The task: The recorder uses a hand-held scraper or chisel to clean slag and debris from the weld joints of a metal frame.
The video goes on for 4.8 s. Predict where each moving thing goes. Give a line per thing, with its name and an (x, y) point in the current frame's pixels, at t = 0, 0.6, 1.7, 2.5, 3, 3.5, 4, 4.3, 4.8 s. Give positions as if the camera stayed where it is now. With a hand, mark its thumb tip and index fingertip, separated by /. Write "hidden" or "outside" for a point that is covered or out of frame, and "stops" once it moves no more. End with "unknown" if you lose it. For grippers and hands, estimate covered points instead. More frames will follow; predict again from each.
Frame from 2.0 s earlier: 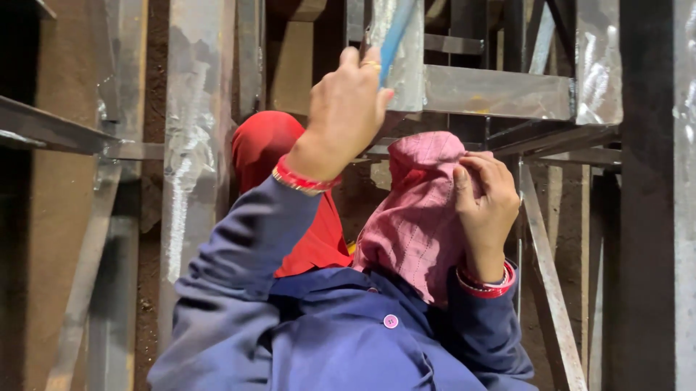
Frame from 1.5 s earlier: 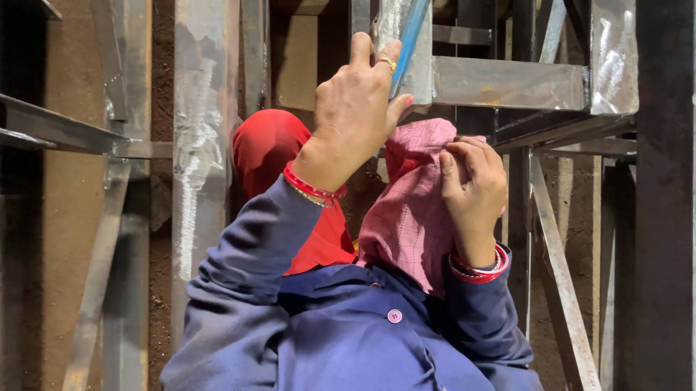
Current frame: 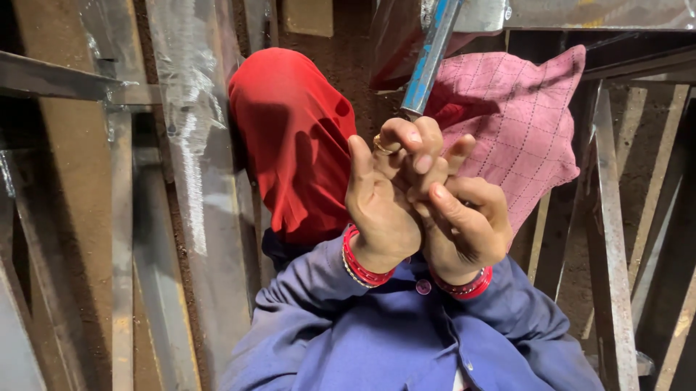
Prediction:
blue metal chisel: (440, 27) (440, 27) (440, 27) outside outside outside outside outside outside
left hand: (351, 136)/(414, 154) (354, 134)/(417, 157) (372, 130)/(423, 153) (471, 9)/outside outside outside outside outside outside
right hand: (415, 195)/(440, 183) (424, 204)/(449, 201) (459, 189)/(468, 183) (587, 246)/(599, 238) (654, 212)/outside (690, 125)/outside outside outside outside

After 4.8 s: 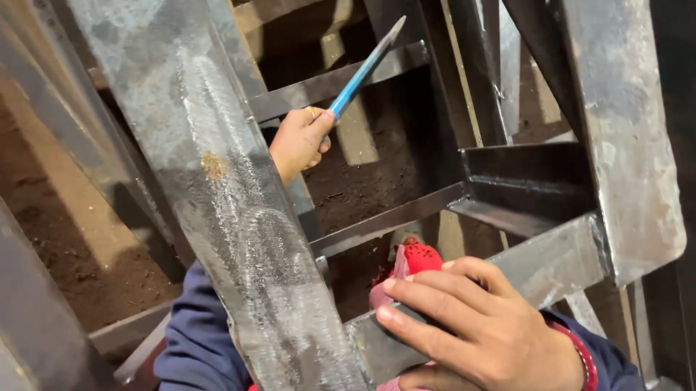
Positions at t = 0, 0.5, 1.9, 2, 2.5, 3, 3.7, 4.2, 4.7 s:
blue metal chisel: (350, 89) (333, 82) (337, 53) (335, 55) (334, 40) (331, 46) (324, 45) (325, 70) (327, 57)
left hand: (333, 113)/(337, 122) (327, 96)/(319, 91) (330, 87)/(326, 65) (331, 90)/(326, 66) (323, 78)/(322, 54) (320, 79)/(321, 62) (323, 72)/(314, 66) (320, 91)/(317, 99) (327, 80)/(315, 77)
right hand: (389, 382)/(386, 308) (401, 373)/(374, 329) (386, 384)/(370, 297) (390, 372)/(369, 299) (385, 386)/(374, 301) (394, 375)/(372, 302) (390, 383)/(372, 306) (389, 380)/(369, 307) outside/(363, 307)

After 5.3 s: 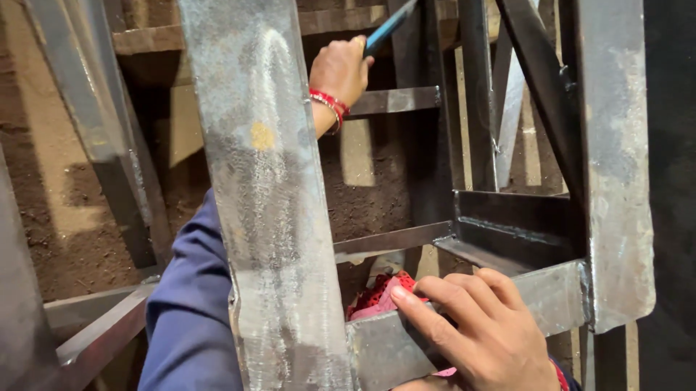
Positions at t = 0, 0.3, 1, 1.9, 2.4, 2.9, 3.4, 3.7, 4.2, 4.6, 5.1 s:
blue metal chisel: (376, 38) (375, 39) (345, 78) (272, 103) (280, 110) (321, 99) (353, 115) (305, 116) (302, 121) (330, 116) (326, 135)
left hand: (370, 60)/(361, 51) (364, 63)/(358, 47) (338, 93)/(333, 80) (288, 127)/(285, 110) (283, 123)/(282, 106) (303, 117)/(298, 96) (331, 127)/(328, 109) (285, 131)/(287, 121) (279, 125)/(282, 120) (301, 111)/(304, 110) (305, 120)/(306, 121)
right hand: (390, 383)/(401, 289) (391, 382)/(400, 288) (399, 357)/(389, 284) (380, 369)/(386, 277) (373, 372)/(380, 279) (409, 327)/(378, 289) (411, 330)/(382, 292) (407, 340)/(380, 289) (412, 341)/(388, 285) (404, 338)/(377, 292) (406, 334)/(377, 295)

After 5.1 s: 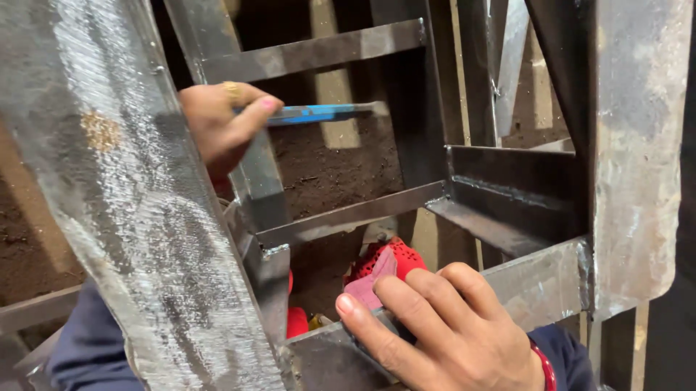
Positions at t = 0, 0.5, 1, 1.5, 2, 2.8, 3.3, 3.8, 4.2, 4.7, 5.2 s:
blue metal chisel: (299, 114) (304, 81) (331, 93) (359, 93) (363, 88) (352, 84) (350, 70) (337, 90) (329, 82) (354, 80) (343, 78)
left hand: (273, 98)/(276, 99) (260, 75)/(266, 75) (312, 121)/(306, 111) (342, 125)/(344, 109) (344, 118)/(347, 92) (339, 107)/(340, 90) (336, 99)/(335, 83) (324, 106)/(328, 95) (308, 103)/(314, 76) (331, 100)/(336, 79) (327, 99)/(329, 82)
right hand: (383, 337)/(349, 298) (380, 341)/(347, 296) (370, 374)/(348, 306) outside/(360, 299) outside/(358, 290) (348, 385)/(357, 287) (354, 383)/(359, 289) (351, 385)/(361, 287) stops

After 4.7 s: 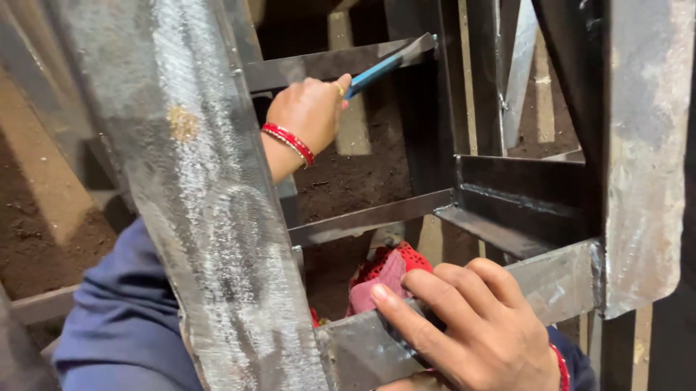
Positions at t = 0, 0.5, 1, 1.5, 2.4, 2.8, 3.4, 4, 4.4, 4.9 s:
blue metal chisel: (361, 80) (350, 78) (357, 81) (319, 81) (328, 98) (280, 109) (344, 123) (339, 115) (327, 114) (325, 124)
left hand: (338, 99)/(343, 79) (334, 98)/(336, 81) (336, 94)/(336, 84) (304, 97)/(308, 75) (319, 104)/(317, 91) (258, 120)/(264, 104) (332, 136)/(323, 114) (342, 137)/(328, 148) (325, 140)/(311, 142) (316, 144)/(299, 136)
right hand: (368, 384)/(381, 285) (369, 385)/(380, 285) (366, 383)/(380, 281) (371, 383)/(377, 287) (372, 386)/(380, 285) (400, 331)/(368, 294) (367, 378)/(372, 286) (388, 344)/(363, 294) (392, 329)/(359, 289) (388, 328)/(355, 288)

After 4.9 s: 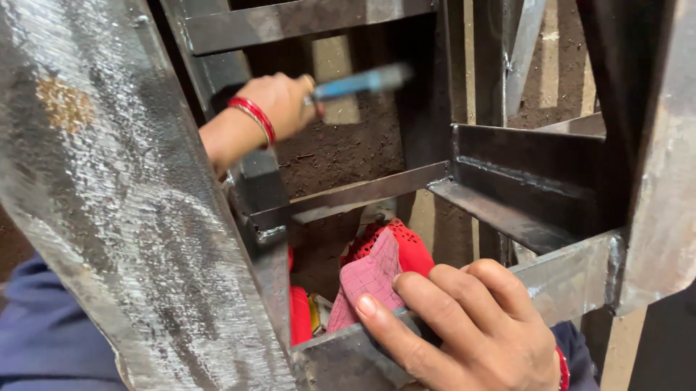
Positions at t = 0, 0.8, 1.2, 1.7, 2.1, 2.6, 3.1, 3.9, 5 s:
blue metal chisel: (335, 89) (334, 96) (323, 88) (332, 89) (313, 93) (282, 51) (255, 13) outside (235, 70)
left hand: (324, 112)/(305, 101) (316, 115)/(294, 108) (312, 115)/(290, 117) (321, 108)/(299, 109) (296, 129)/(277, 124) (286, 131)/(269, 125) (263, 154)/(251, 148) (258, 162)/(250, 156) (245, 168)/(239, 162)
right hand: (399, 339)/(365, 294) (400, 342)/(368, 300) (400, 342)/(369, 303) (397, 345)/(363, 307) (407, 344)/(377, 297) (356, 389)/(380, 277) (392, 375)/(412, 266) (410, 349)/(420, 252) (434, 353)/(449, 233)

